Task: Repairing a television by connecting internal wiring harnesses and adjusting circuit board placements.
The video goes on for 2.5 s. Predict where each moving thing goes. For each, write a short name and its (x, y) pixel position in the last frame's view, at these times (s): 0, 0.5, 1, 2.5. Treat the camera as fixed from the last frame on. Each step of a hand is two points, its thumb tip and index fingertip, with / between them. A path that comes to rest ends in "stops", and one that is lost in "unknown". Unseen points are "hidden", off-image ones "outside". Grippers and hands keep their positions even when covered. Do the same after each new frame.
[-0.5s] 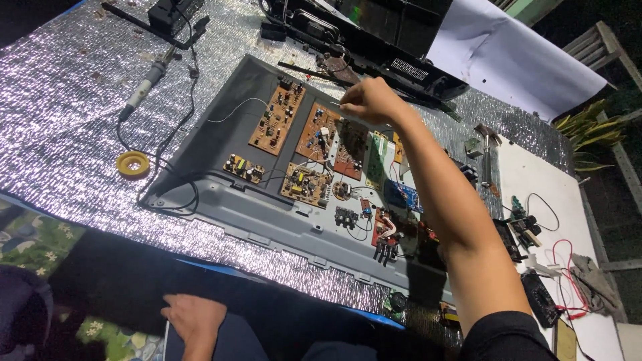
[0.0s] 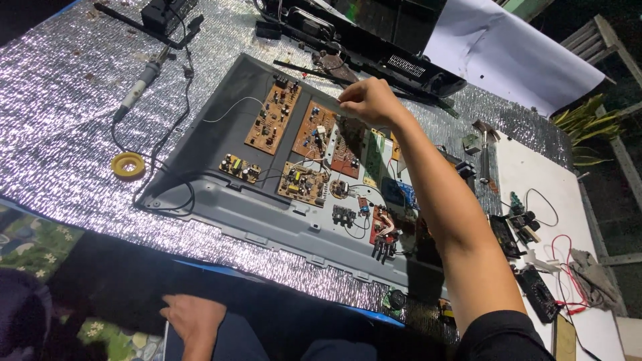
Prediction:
left hand: (209, 307)/(195, 313) (210, 305)/(194, 311) (209, 305)/(192, 312) (210, 309)/(178, 309)

